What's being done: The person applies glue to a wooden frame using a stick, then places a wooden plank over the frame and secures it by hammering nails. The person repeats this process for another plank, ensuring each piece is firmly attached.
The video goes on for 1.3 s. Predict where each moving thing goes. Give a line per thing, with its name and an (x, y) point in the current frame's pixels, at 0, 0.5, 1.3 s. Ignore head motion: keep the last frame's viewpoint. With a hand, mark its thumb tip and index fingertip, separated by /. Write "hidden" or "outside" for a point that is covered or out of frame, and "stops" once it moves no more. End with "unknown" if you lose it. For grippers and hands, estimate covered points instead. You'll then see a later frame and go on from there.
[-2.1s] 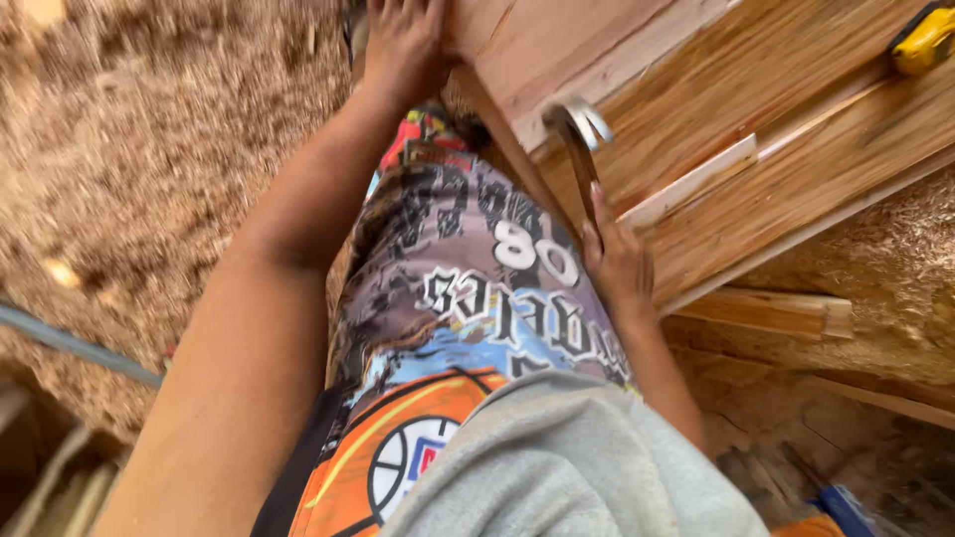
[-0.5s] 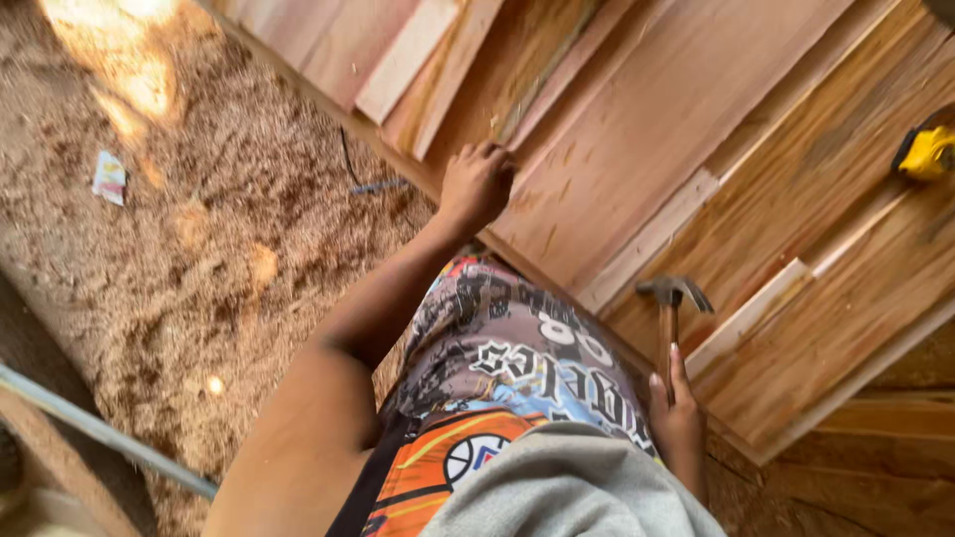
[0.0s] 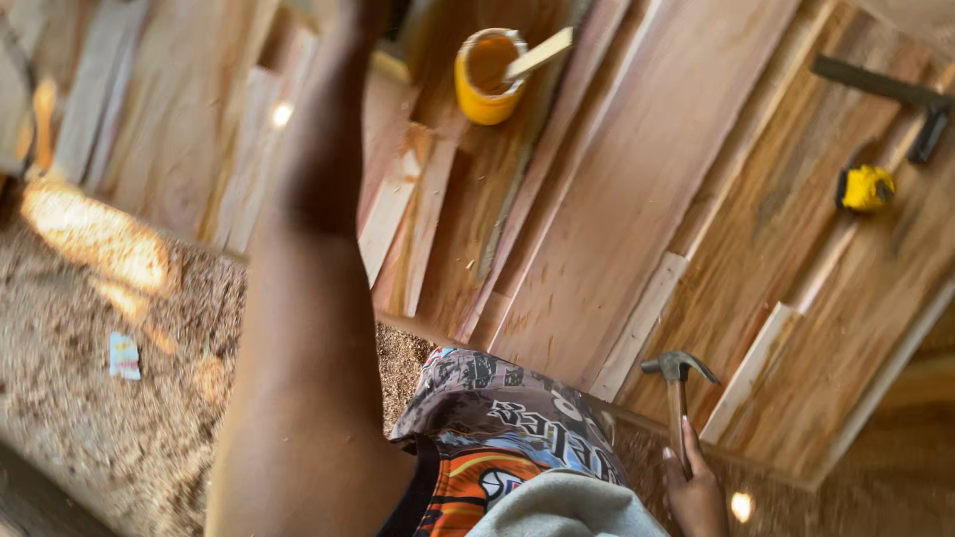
claw hammer with wooden handle: (677, 406) (666, 416) (647, 403)
left hand: (339, 14)/(342, 12) (355, 6)/(356, 7) outside
right hand: (667, 446)/(686, 414) (649, 461)/(673, 431) (634, 458)/(652, 417)

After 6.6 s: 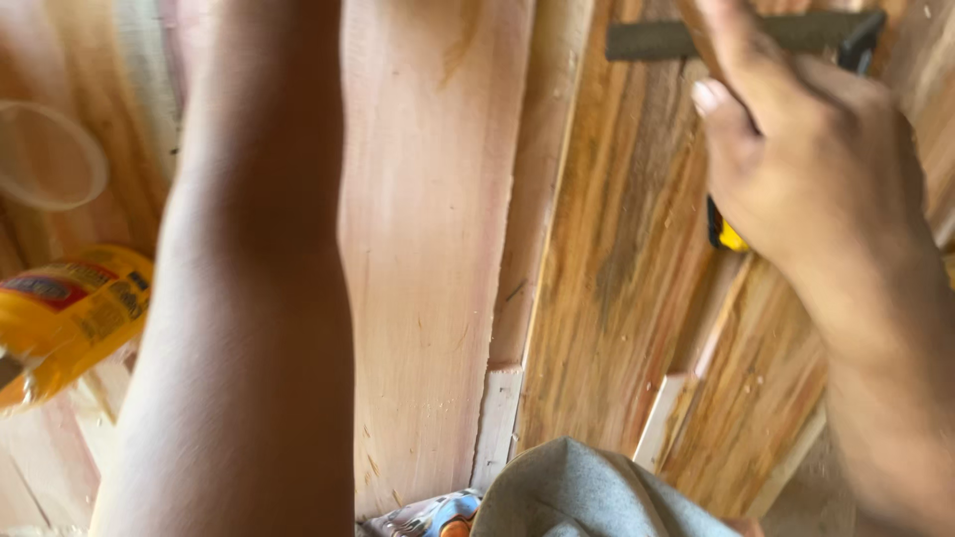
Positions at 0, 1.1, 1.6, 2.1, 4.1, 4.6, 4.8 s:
claw hammer with wooden handle: (701, 33) (692, 44) (728, 50) (637, 254) (579, 492) stops
right hand: (716, 103)/(729, 1) (698, 104)/(712, 1) (706, 92)/outside (621, 368)/(658, 319) outside/(585, 523) stops

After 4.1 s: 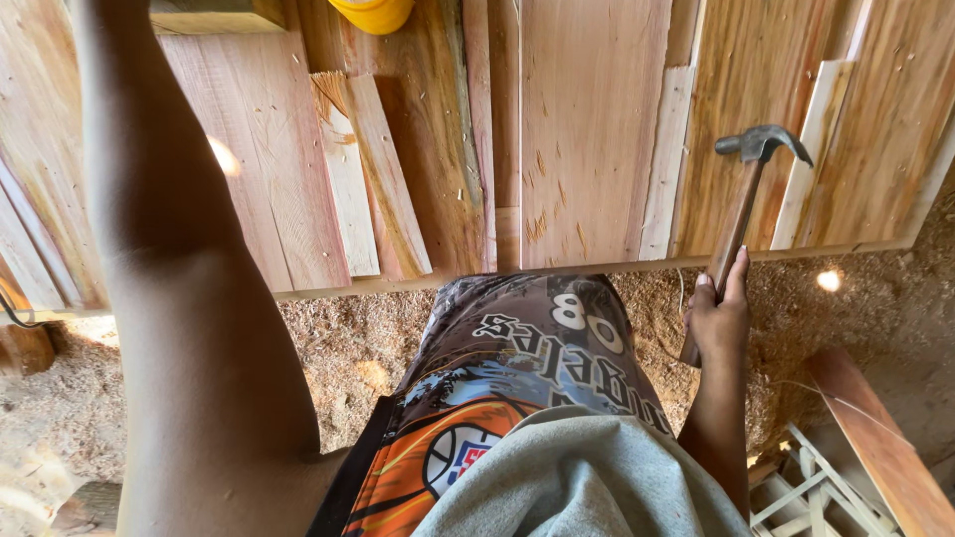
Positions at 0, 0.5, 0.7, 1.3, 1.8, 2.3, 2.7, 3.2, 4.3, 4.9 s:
claw hammer with wooden handle: (742, 216) (738, 218) (739, 216) (761, 207) (785, 190) (682, 205) (585, 255) (595, 253) (588, 244) (640, 231)
right hand: (701, 280)/(751, 248) (702, 281)/(752, 249) (704, 281)/(753, 248) (741, 277)/(783, 234) (784, 262)/(817, 208) (707, 260)/(716, 202) (650, 291)/(613, 261) (653, 297)/(621, 274) (650, 277)/(618, 253) (668, 297)/(652, 278)

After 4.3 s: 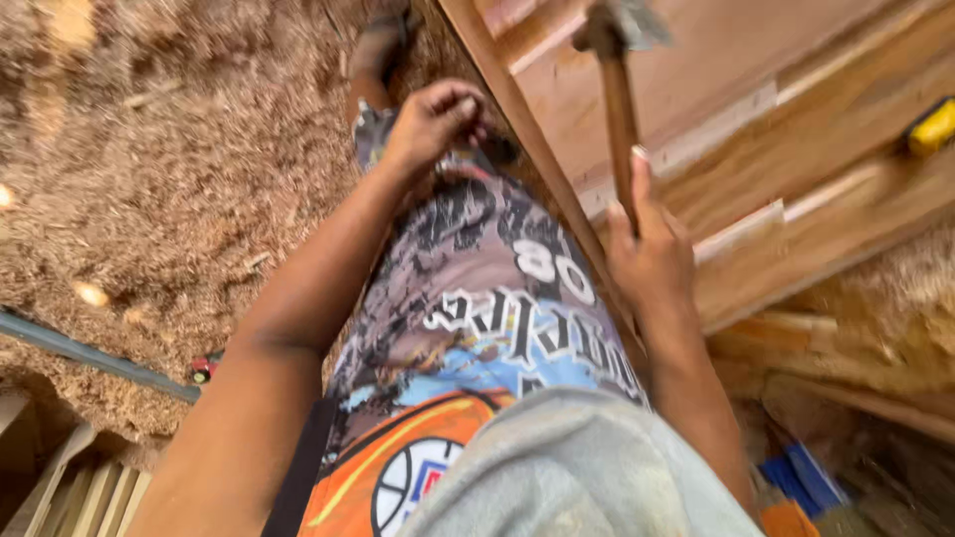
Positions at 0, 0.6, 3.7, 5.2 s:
claw hammer with wooden handle: (621, 119) (745, 137) (781, 150) (769, 129)
left hand: (471, 101)/(482, 98) (495, 83)/(507, 80) unknown
right hand: (615, 210)/(644, 154) (654, 230)/(694, 192) (749, 176)/(818, 148) (721, 173)/(789, 156)

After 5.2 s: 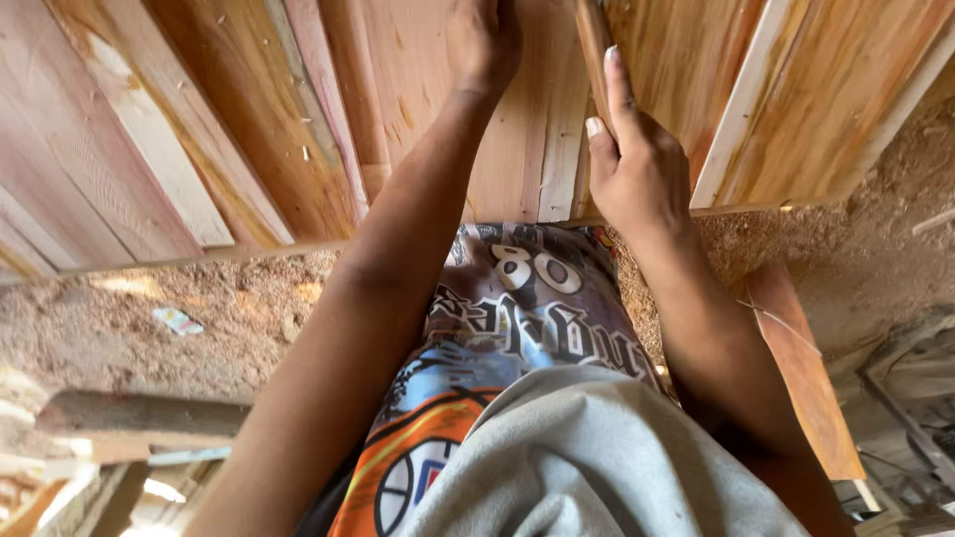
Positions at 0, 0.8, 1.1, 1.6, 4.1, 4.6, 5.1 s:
claw hammer with wooden handle: (594, 45) (649, 64) (605, 110) (574, 168) outside outside outside
right hand: (601, 119)/(637, 47) (601, 138)/(640, 89) (594, 174)/(622, 129) (575, 220)/(588, 195) outside outside (662, 42)/outside

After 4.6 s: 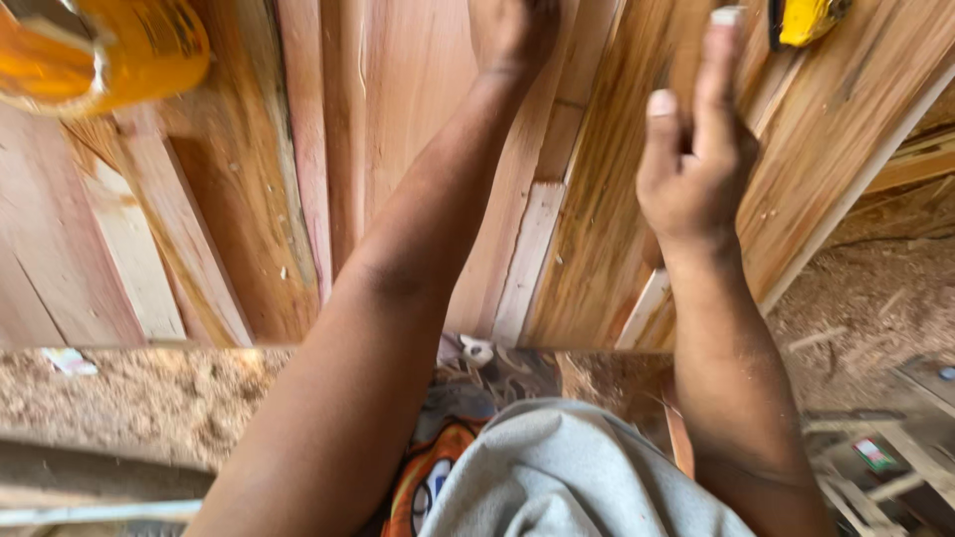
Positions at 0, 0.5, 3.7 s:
claw hammer with wooden handle: (686, 52) (623, 170) outside
right hand: (651, 101)/(704, 34) (602, 230)/(637, 190) outside

